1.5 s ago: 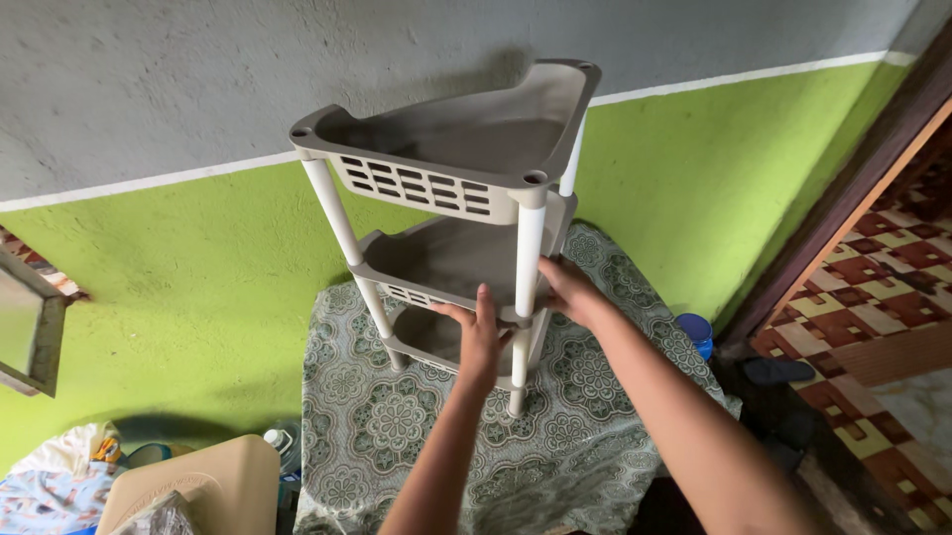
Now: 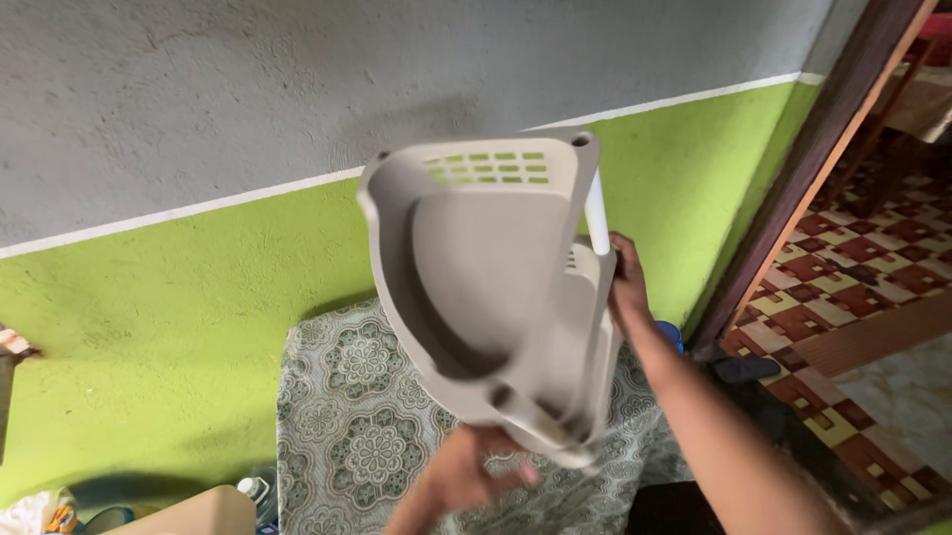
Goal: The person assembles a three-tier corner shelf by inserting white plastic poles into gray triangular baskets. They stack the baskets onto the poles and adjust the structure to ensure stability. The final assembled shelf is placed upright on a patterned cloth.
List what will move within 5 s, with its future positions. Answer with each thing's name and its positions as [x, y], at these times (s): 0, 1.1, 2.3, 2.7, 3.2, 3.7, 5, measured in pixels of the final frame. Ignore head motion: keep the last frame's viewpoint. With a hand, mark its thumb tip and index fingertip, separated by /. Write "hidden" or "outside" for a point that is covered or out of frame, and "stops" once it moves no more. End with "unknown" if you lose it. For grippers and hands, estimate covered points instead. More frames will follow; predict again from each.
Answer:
gray three-tier corner shelf: [498, 297] [454, 267] [448, 296] [444, 315] [442, 316] [456, 326] [451, 311]
left hand: [542, 495]/[540, 448] [469, 330]/[443, 334] [416, 394]/[352, 385] [422, 423]/[414, 372] [383, 428]/[380, 373] [405, 440]/[387, 382] [454, 492]/[409, 433]
right hand: [594, 261]/[601, 235] [562, 285]/[598, 254] [510, 352]/[546, 295] [504, 378]/[514, 328] [524, 402]/[511, 342] [532, 411]/[520, 351] [561, 433]/[555, 365]

